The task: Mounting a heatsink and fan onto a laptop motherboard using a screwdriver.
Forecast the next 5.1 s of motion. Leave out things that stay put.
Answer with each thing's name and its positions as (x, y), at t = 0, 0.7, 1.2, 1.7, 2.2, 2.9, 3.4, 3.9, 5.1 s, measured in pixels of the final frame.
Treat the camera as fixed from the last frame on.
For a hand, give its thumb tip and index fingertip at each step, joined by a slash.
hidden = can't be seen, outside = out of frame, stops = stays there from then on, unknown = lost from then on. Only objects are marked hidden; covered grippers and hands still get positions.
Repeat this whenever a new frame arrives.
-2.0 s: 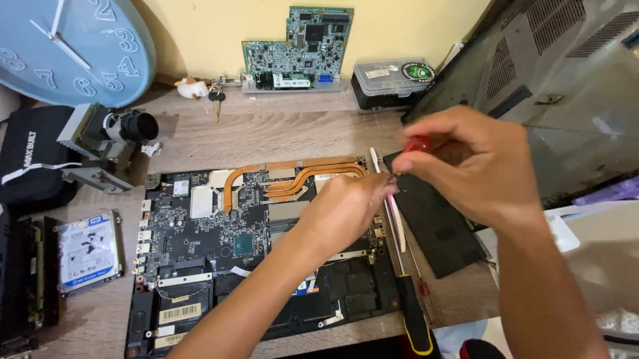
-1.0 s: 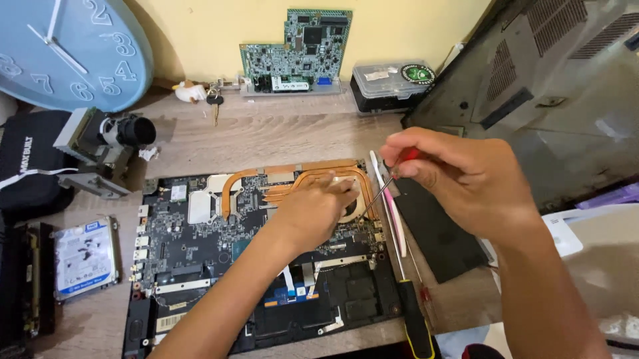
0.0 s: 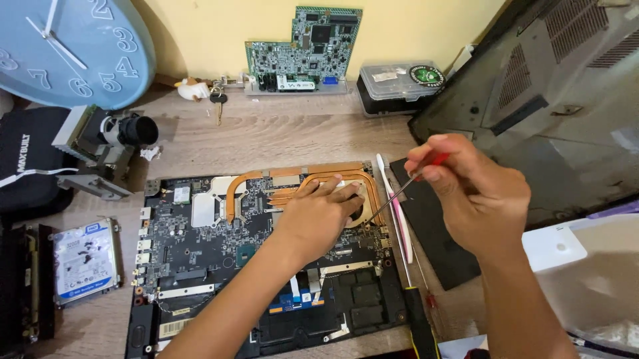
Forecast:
red-handled screwdriver: (417, 174) (532, 208) (546, 221) (529, 223) (520, 222) (518, 223) (521, 223) (514, 225) (525, 259)
left hand: (345, 214)/(360, 201) (346, 227)/(346, 177) (335, 208)/(337, 151) (328, 177)/(325, 167) (312, 177)/(316, 145) (57, 266)/(60, 289) (76, 260)/(80, 273) (89, 254)/(78, 261) (347, 277)/(354, 279)
right hand: (430, 172)/(432, 145) (582, 208)/(618, 180) (598, 226)/(630, 205) (580, 226)/(611, 206) (569, 225)/(602, 206) (562, 223)/(595, 201) (569, 226)/(598, 202) (556, 228)/(594, 205) (596, 270)/(631, 241)

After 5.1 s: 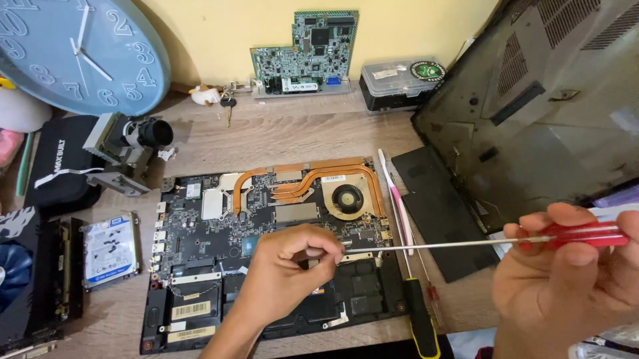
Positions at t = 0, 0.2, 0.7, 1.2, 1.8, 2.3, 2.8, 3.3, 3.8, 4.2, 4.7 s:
red-handled screwdriver: (514, 240) (508, 237) (502, 234) (500, 241) (479, 217) (455, 194) (391, 190) (401, 191) (408, 193) (412, 195) (388, 196)
tiny screw: (343, 251) (342, 249) (340, 248) (344, 245) (329, 229) (339, 220) (314, 222) (316, 221) (320, 222) (322, 221) (315, 221)
left hand: (336, 258)/(341, 258) (336, 258)/(339, 257) (333, 254)/(338, 254) (337, 253)/(341, 256) (325, 238)/(326, 225) (309, 243)/(316, 226) stops
right hand: (582, 247)/(621, 218) (573, 243)/(615, 211) (564, 240)/(609, 211) (561, 253)/(607, 229) (511, 215)/(569, 191) (472, 193)/(525, 158) (403, 191)/(429, 152) (415, 192)/(446, 154) (422, 192)/(453, 159) (425, 194)/(456, 163) (395, 201)/(418, 165)

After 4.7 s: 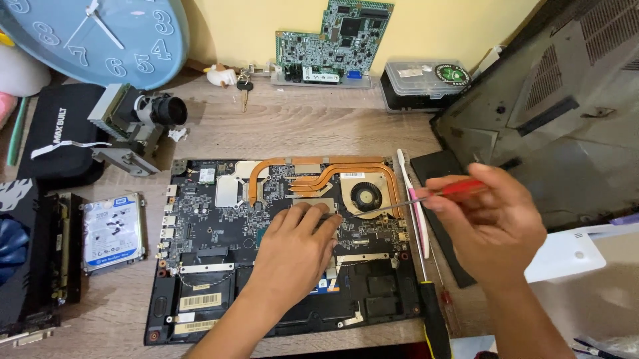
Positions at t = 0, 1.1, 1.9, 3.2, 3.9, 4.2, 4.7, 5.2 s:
red-handled screwdriver: (429, 196) (389, 165) (403, 151) (394, 146) (395, 161) (396, 162) (442, 128) (420, 158)
left hand: (332, 241)/(337, 218) (372, 190)/(382, 190) (382, 187)/(381, 185) (364, 193)/(388, 151) (305, 160)/(316, 136) (260, 173)/(282, 159) (235, 162)/(242, 142) (235, 178)/(238, 163)
right hand: (434, 202)/(469, 167) (400, 166)/(379, 139) (380, 155)/(395, 140) (379, 152)/(389, 129) (400, 161)/(392, 133) (394, 165)/(389, 137) (456, 160)/(460, 130) (410, 179)/(411, 168)

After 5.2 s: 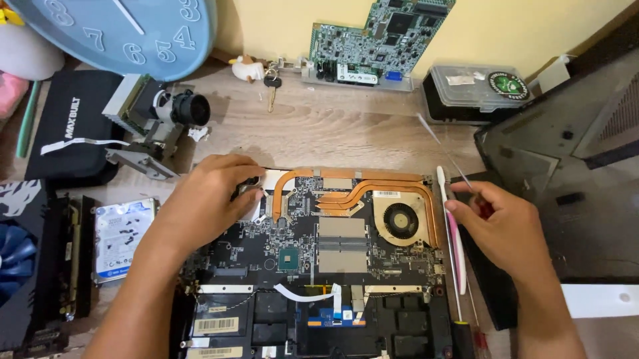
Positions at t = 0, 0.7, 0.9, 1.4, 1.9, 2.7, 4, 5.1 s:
red-handled screwdriver: (465, 182) (431, 188) (428, 187) (429, 190) (431, 188) (429, 186) (507, 240) (482, 257)
left hand: (257, 192)/(261, 174) (286, 187)/(293, 165) (293, 188)/(297, 167) (286, 187)/(294, 170) (234, 165)/(265, 146) (126, 224)/(131, 218) (323, 208)/(333, 218) (326, 207)/(333, 216)
right hand: (451, 205)/(452, 191) (433, 211)/(438, 189) (431, 211)/(438, 189) (435, 211)/(437, 193) (433, 208)/(437, 190) (435, 208)/(439, 191) (539, 254)/(520, 253) (508, 278)/(490, 271)

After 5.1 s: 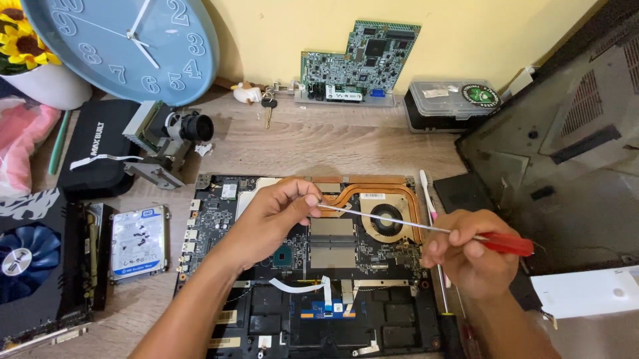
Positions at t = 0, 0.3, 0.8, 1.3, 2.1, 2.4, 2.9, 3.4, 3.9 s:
red-handled screwdriver: (444, 230) (450, 225) (446, 228) (438, 204) (441, 206) (442, 209) (439, 209) (439, 205) (441, 204)
left hand: (313, 198)/(320, 206) (313, 196)/(322, 202) (316, 197)/(320, 207) (307, 192)/(315, 202) (307, 199)/(311, 203) (307, 201)/(311, 205) (307, 202)/(310, 205) (312, 204)/(313, 207) (276, 191)/(289, 183)
right hand: (466, 246)/(451, 241) (476, 242)/(460, 237) (467, 243)/(451, 240) (461, 210)/(447, 194) (466, 208)/(452, 198) (463, 213)/(452, 204) (454, 211)/(444, 202) (455, 205)/(446, 194) (459, 200)/(447, 191)

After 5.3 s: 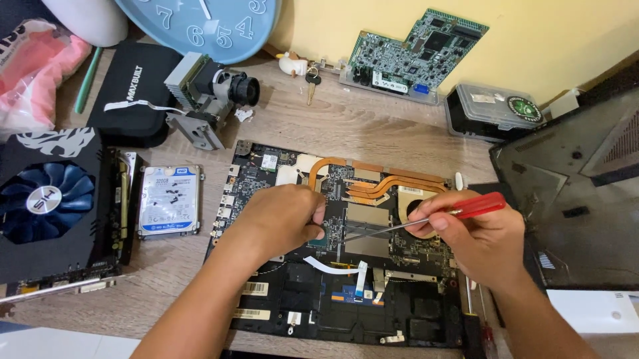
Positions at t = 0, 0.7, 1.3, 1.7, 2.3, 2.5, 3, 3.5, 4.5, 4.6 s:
red-handled screwdriver: (439, 216) (434, 219) (426, 220) (403, 200) (398, 199) (412, 201) (404, 198) (385, 200) (405, 202) (407, 198)
left hand: (319, 233)/(312, 230) (319, 232)/(313, 232) (319, 232)/(313, 232) (381, 241)/(382, 230) (367, 232)/(391, 224) (385, 243)/(380, 229) (382, 244)/(385, 235) (353, 230)/(378, 230) (368, 232)/(367, 238) (387, 242)/(390, 212)
right hand: (435, 217)/(423, 213) (422, 222)/(413, 220) (406, 224)/(402, 224) (368, 213)/(407, 220) (434, 199)/(435, 133) (393, 218)/(417, 179) (389, 215)/(422, 179) (408, 209)/(386, 167) (389, 215)/(386, 198) (378, 217)/(399, 188)

